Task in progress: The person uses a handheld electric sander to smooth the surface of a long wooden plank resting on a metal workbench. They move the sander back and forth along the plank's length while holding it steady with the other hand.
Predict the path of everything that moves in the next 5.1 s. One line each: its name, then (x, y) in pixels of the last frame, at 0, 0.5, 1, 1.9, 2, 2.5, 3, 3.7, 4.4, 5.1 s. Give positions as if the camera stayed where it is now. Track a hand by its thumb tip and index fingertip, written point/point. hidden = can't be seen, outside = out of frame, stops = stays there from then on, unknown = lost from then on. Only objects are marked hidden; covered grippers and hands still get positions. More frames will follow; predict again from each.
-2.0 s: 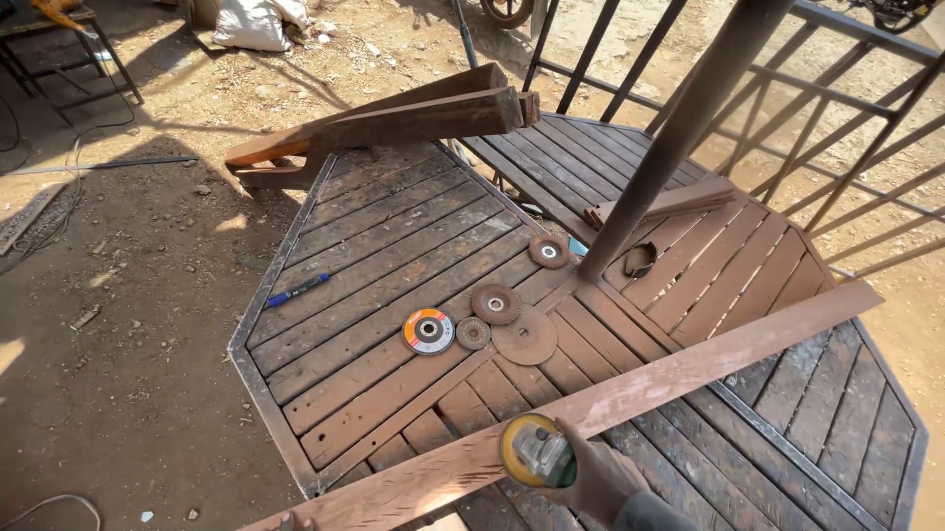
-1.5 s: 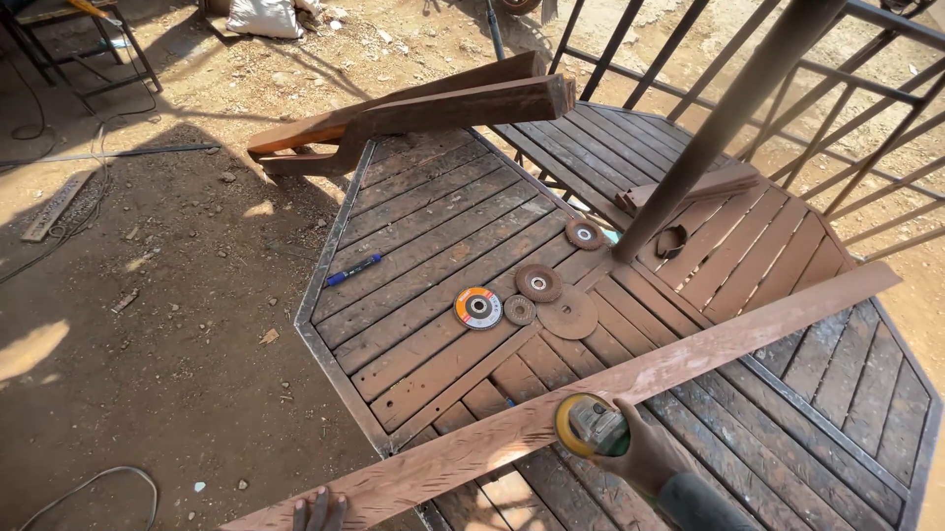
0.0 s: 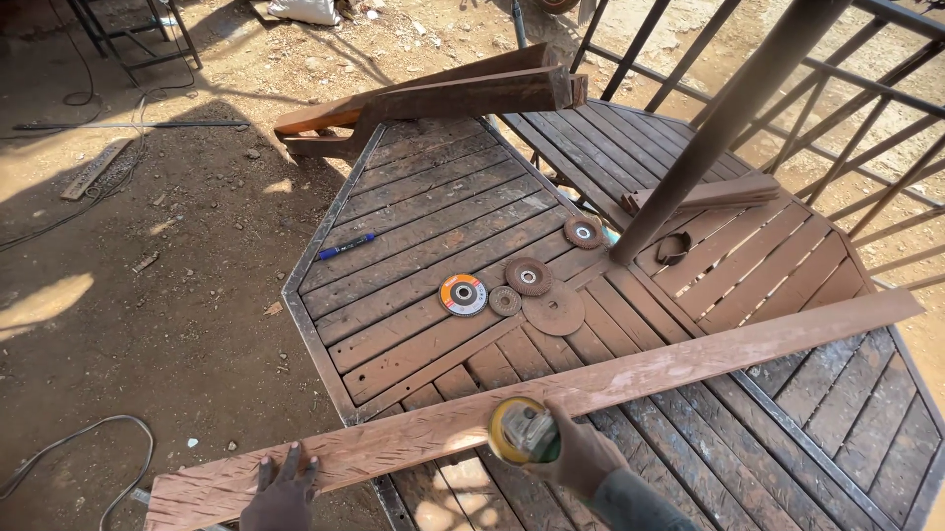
handheld sander with yellow disc: (529, 432) (553, 418) (593, 408) (546, 428) (558, 425) (570, 420) (614, 408) (623, 403) (622, 408) (564, 418)
long reddish wooden plank: (558, 392) (565, 381) (549, 401) (548, 385) (551, 383) (552, 381) (550, 400) (552, 399) (555, 400) (525, 402)
right hand: (527, 475)/(543, 402) (551, 459)/(570, 386) (589, 447)/(611, 379) (548, 468)/(561, 391) (559, 467)/(573, 388) (571, 463)/(584, 387) (609, 442)/(628, 380) (617, 434)/(644, 377) (615, 441)/(644, 381) (564, 457)/(583, 386)

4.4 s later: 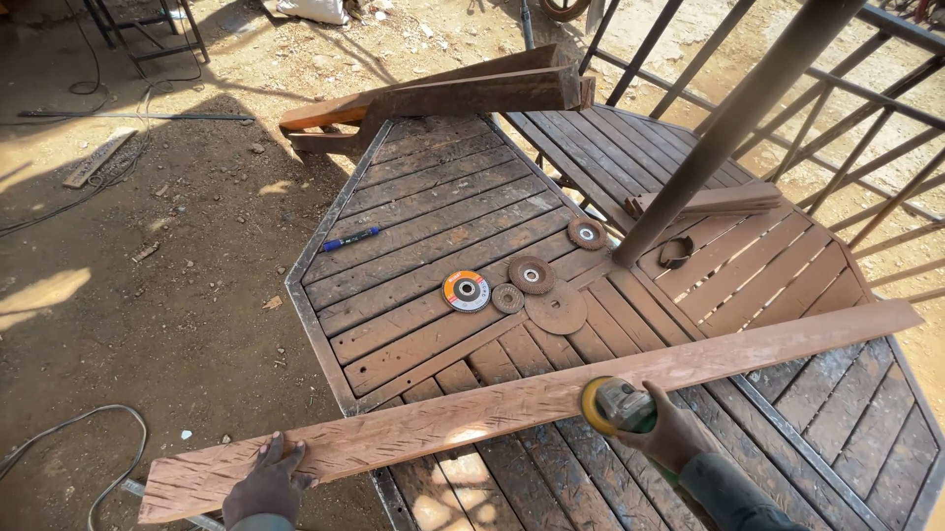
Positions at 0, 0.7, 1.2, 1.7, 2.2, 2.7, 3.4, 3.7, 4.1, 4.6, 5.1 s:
handheld sander with yellow disc: (622, 407) (564, 415) (547, 418) (608, 405) (509, 425) (597, 387) (539, 392) (596, 380) (473, 408) (611, 371) (463, 417)
long reddish wooden plank: (554, 398) (523, 399) (562, 381) (556, 395) (561, 391) (550, 397) (578, 373) (550, 395) stops
right hand: (614, 439)/(644, 381) (562, 453)/(583, 384) (548, 461)/(560, 388) (605, 440)/(624, 380) (515, 471)/(524, 389) (589, 420)/(618, 360) (540, 429)/(555, 363) (586, 411)/(619, 354) (488, 374)/(486, 375) (603, 399)/(636, 346) (459, 455)/(477, 378)

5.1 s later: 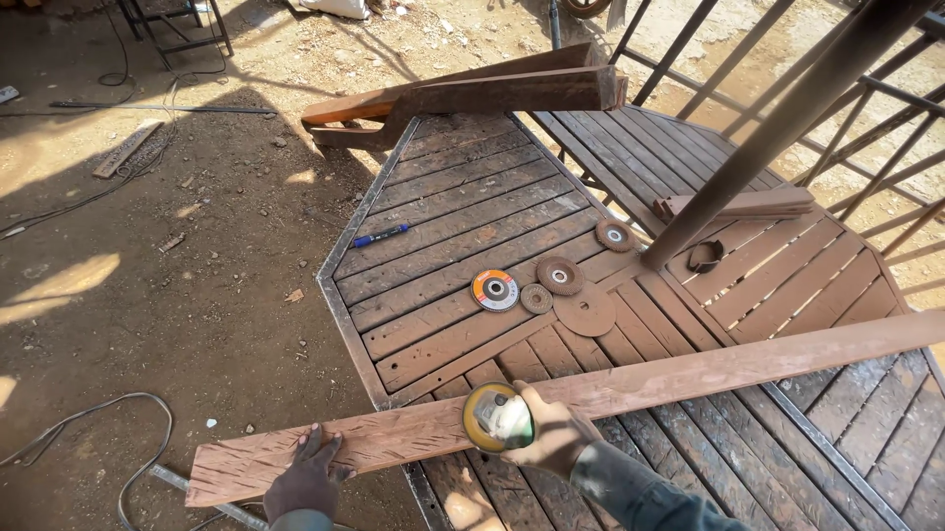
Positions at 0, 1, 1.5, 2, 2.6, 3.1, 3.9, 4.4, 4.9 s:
handheld sander with yellow disc: (502, 419) (501, 431) (591, 478) (619, 447) (577, 425) (583, 431) (576, 433) (569, 428) (554, 433)
right hand: (499, 457)/(514, 380) (494, 473)/(527, 398) (565, 490)/(621, 479) (599, 461)/(648, 422) (567, 456)/(600, 396) (566, 462)/(608, 400) (562, 463)/(603, 403) (558, 462)/(596, 395) (544, 470)/(579, 392)

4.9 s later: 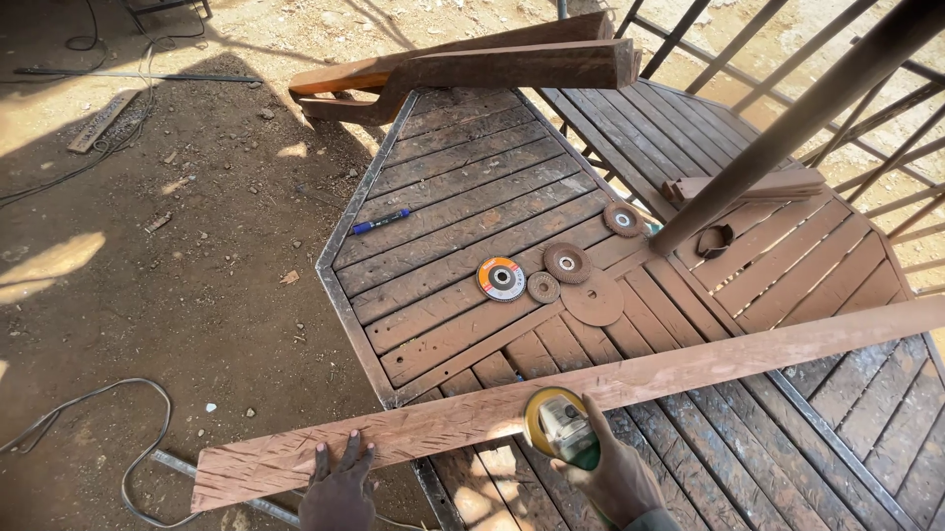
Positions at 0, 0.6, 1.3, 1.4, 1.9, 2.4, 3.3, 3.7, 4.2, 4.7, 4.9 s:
handheld sander with yellow disc: (565, 431) (564, 429) (579, 433) (604, 424) (527, 441) (633, 417) (621, 423) (646, 417) (644, 413) (636, 408) (635, 409)
right hand: (556, 468)/(591, 389) (555, 471)/(590, 391) (569, 468)/(605, 394) (592, 460)/(630, 390) (522, 479)/(538, 420) (621, 449)/(663, 390) (612, 452)/(647, 393) (635, 447)/(671, 386) (633, 444)/(661, 378) (632, 443)/(652, 374) (627, 442)/(646, 373)

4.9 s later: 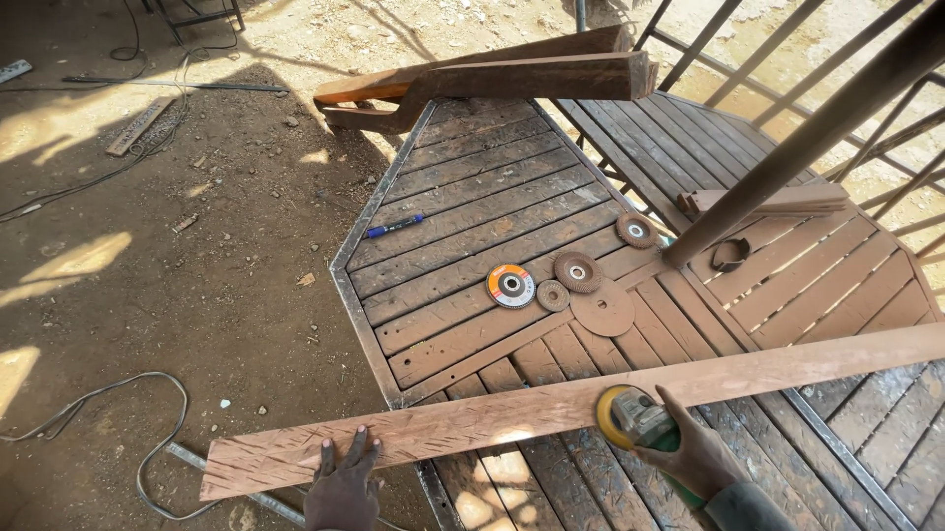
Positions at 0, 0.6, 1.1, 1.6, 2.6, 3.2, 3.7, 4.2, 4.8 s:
handheld sander with yellow disc: (642, 420) (637, 417) (560, 424) (565, 404) (554, 402) (562, 404) (590, 425) (575, 431) (521, 444)
long reddish wooden plank: (591, 401) (587, 404) (603, 395) (609, 392) (606, 390) (608, 389) (601, 388) (603, 391) (597, 401)
left hand: (381, 484)/(378, 441) (378, 482)/(378, 439) (375, 485)/(378, 441) (377, 486)/(377, 439) (375, 489)/(378, 441) (374, 487)/(377, 440) (376, 489)/(374, 442) (370, 488)/(373, 445) (335, 499)/(360, 446)
right hand: (633, 454)/(655, 385) (630, 453)/(651, 380) (570, 466)/(574, 382) (564, 449)/(577, 367) (560, 446)/(571, 362) (559, 446)/(575, 365) (586, 466)/(601, 383) (579, 478)/(588, 391) (530, 480)/(517, 440)

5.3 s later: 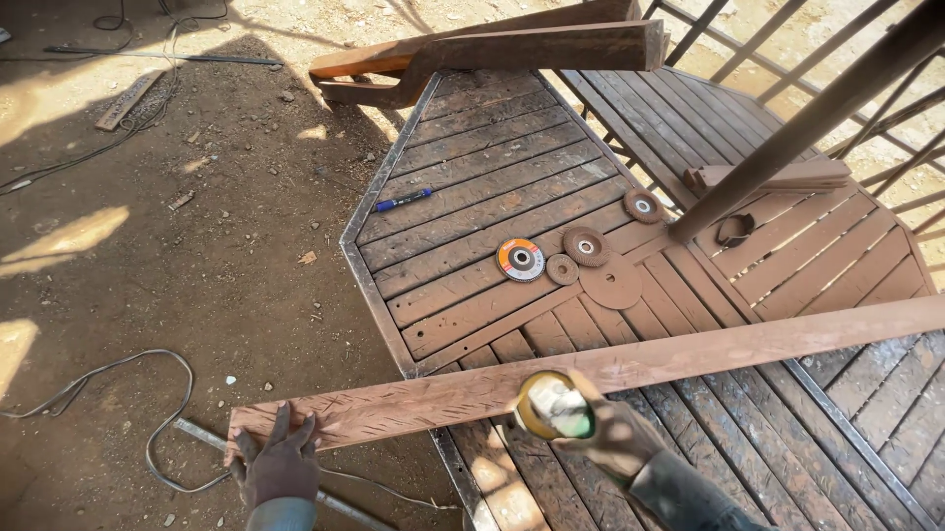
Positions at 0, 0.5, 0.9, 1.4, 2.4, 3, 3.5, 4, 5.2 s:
handheld sander with yellow disc: (558, 407) (580, 399) (644, 383) (509, 405) (531, 378) (533, 384) (508, 396) (566, 376) (504, 407)
left hand: (313, 445)/(311, 415) (311, 437)/(257, 405) (308, 437)/(255, 406) (310, 441)/(261, 410) (289, 453)/(277, 419) (281, 445)/(271, 416) (273, 444)/(269, 413) (281, 445)/(271, 413) (286, 443)/(269, 407)
right hand: (552, 450)/(565, 370) (577, 441)/(592, 362) (633, 417)/(656, 350) (515, 443)/(521, 363) (528, 400)/(551, 333) (535, 391)/(539, 348) (505, 431)/(521, 349) (556, 409)/(574, 349) (516, 394)/(493, 394)

